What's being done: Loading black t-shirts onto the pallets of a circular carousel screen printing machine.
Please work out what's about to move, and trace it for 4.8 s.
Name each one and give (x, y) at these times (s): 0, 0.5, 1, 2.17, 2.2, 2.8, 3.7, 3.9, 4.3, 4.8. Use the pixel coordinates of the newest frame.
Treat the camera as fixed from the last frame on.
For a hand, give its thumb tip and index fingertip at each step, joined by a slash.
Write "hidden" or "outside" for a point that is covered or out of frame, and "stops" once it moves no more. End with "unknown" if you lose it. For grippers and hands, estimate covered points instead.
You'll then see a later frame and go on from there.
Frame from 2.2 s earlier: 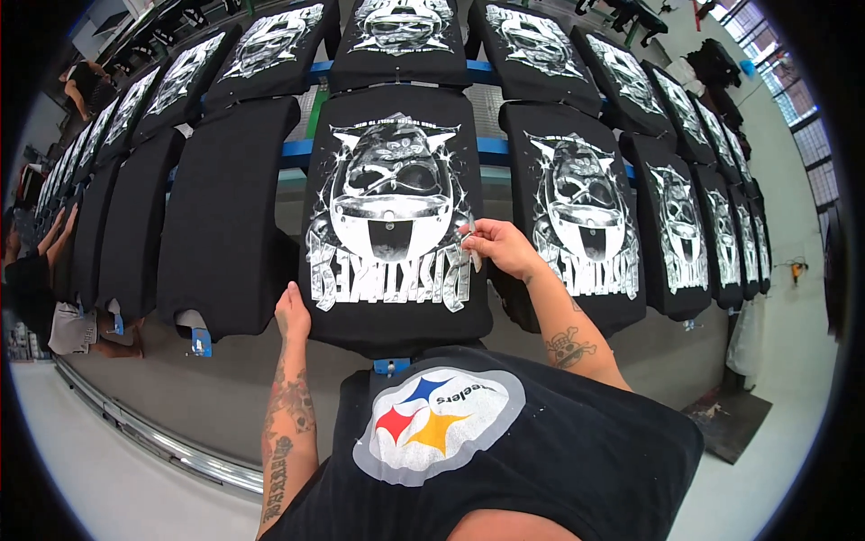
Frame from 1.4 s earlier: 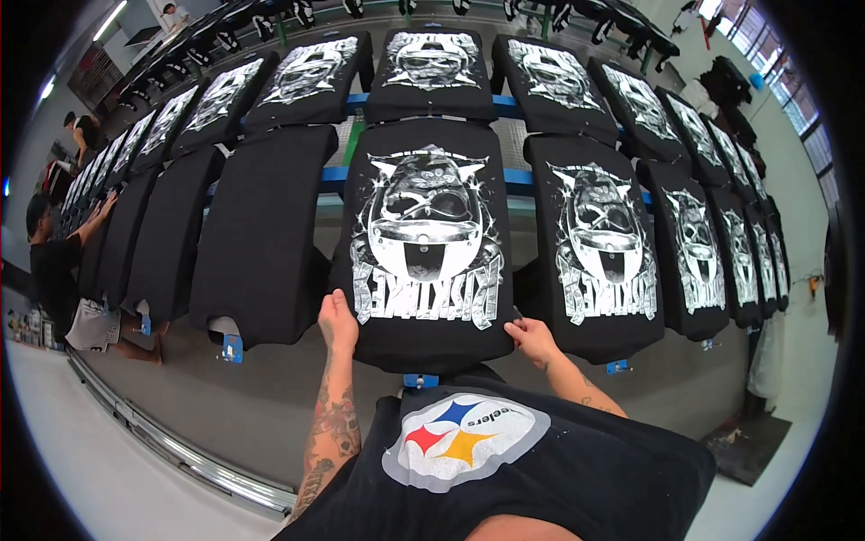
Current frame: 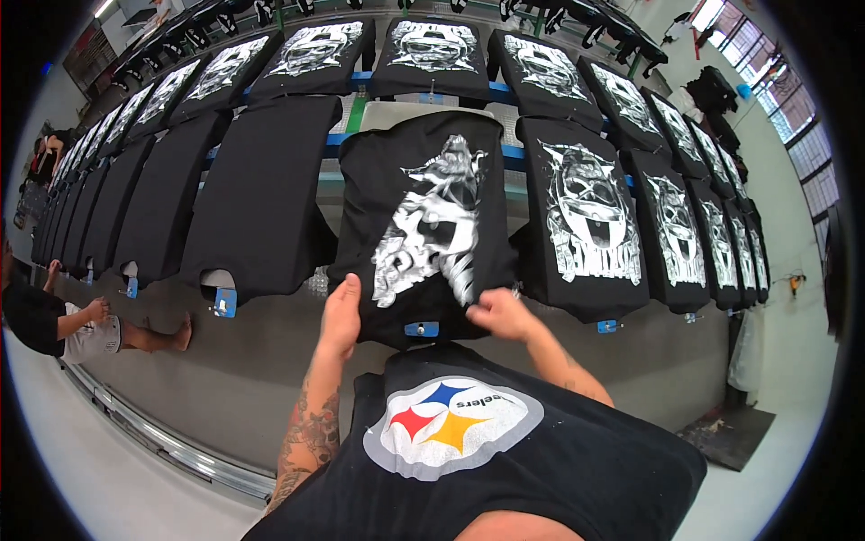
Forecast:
black t-shirt with white skull print: (426, 227) (418, 289) (415, 306) (314, 440) (309, 448) (386, 464) (415, 390) (411, 399) (390, 401) (377, 427)
small thread snips: hidden hidden (326, 229) hidden hidden (353, 476) hidden hidden hidden (485, 326)
left hand: (352, 276)/(373, 279) (337, 404)/(357, 401) (392, 457)/(381, 443) (321, 537)/(325, 529) (355, 522)/(356, 516) (344, 491)/(345, 472) (366, 409)/(364, 403) (333, 431)/(328, 426) (276, 453)/(269, 449) (272, 514)/(254, 507)
right hand: (477, 310)/(495, 314) (496, 255)/(503, 258) (330, 228)/(334, 220) (277, 369)/(279, 367) (269, 386)/(268, 380) (362, 505)/(351, 496) (476, 488)/(450, 456) (517, 408)/(493, 381) (538, 369)/(529, 344) (497, 321)/(498, 314)

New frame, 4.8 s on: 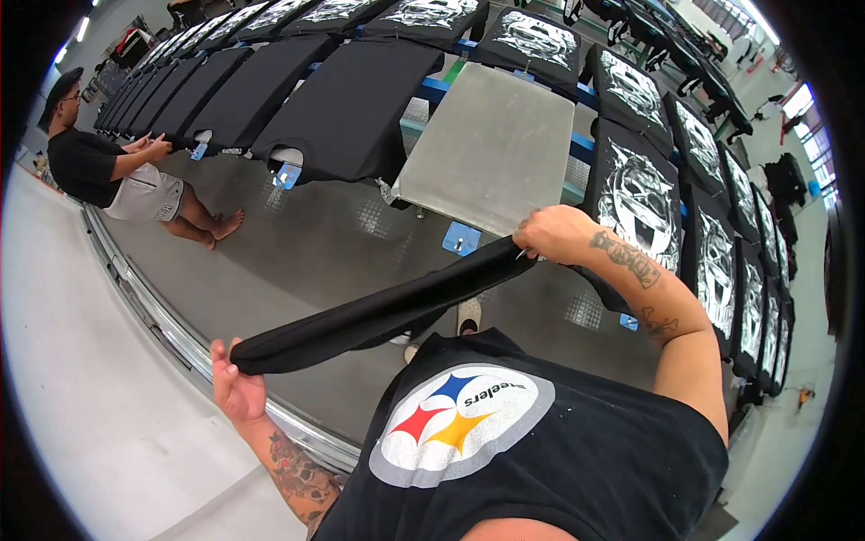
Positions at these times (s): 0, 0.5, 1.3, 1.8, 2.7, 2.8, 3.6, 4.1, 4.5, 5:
black t-shirt with white skull print: (385, 314) (368, 327) (445, 279) (486, 169) (488, 165) (485, 166) (500, 151) stops
black t-shirt with white skull print: (635, 203) (635, 203) (635, 203) (635, 203) (635, 203) (635, 203) (635, 203) (635, 203) (629, 226) (643, 229)
small thread snips: (520, 253) hidden hidden hidden hidden hidden (627, 249) (676, 299) (664, 310) hidden
left hand: (239, 363)/(224, 350) (240, 326)/(240, 320) (358, 212)/(357, 197) (453, 44)/(453, 42) (457, 89)/(456, 76) (410, 133)/(405, 119) (536, 253)/(537, 268) (550, 245)/(550, 249) (549, 240)/(551, 248) (592, 239)/(577, 250)
right hand: (533, 250)/(535, 245) (514, 317)/(513, 308) (566, 232)/(569, 233) (577, 105)/(584, 114) (569, 111)/(580, 115) (573, 112)/(581, 108) (622, 239)/(615, 231) (669, 295)/(668, 297) (659, 305)/(658, 314) (667, 303)/(670, 310)

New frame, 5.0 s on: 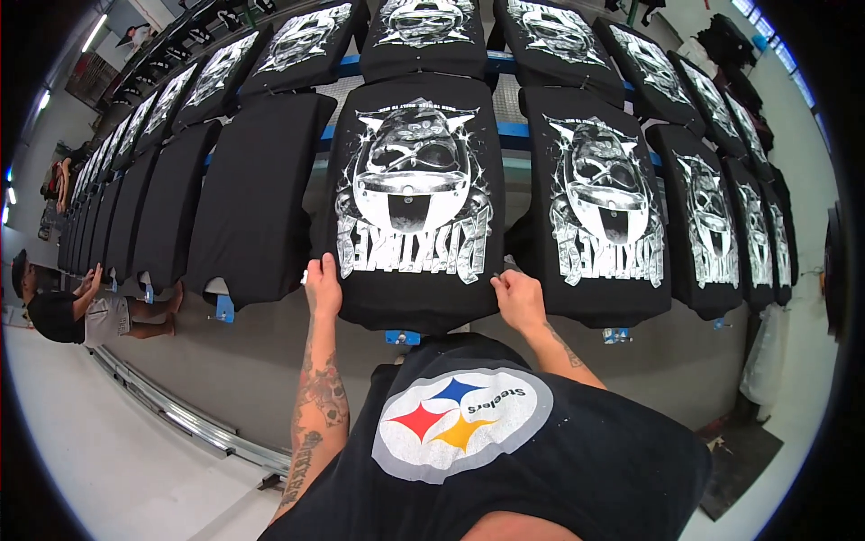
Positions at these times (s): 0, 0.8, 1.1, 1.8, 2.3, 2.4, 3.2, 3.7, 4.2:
black t-shirt with white skull print: (414, 200) (412, 212) (408, 211) (418, 234) (390, 291) (386, 300) (322, 393) (282, 405) (268, 466)
small thread snips: hidden hidden hidden hidden hidden hidden (308, 232) (243, 328) (183, 458)
left hand: (328, 254)/(327, 269) (318, 274)/(342, 271) (319, 275)/(334, 271) (323, 279)/(341, 283) (304, 406)/(330, 410) (315, 428)/(339, 431) (212, 492)/(223, 466) (309, 473)/(313, 473) (229, 454)/(191, 418)
right hand: (493, 281)/(506, 288) (481, 273)/(498, 284) (460, 299)/(485, 306) (477, 351)/(478, 353) (477, 287)/(491, 284) (418, 226)/(432, 223) (301, 246)/(317, 252) (214, 361)/(229, 358) (197, 482)/(205, 466)

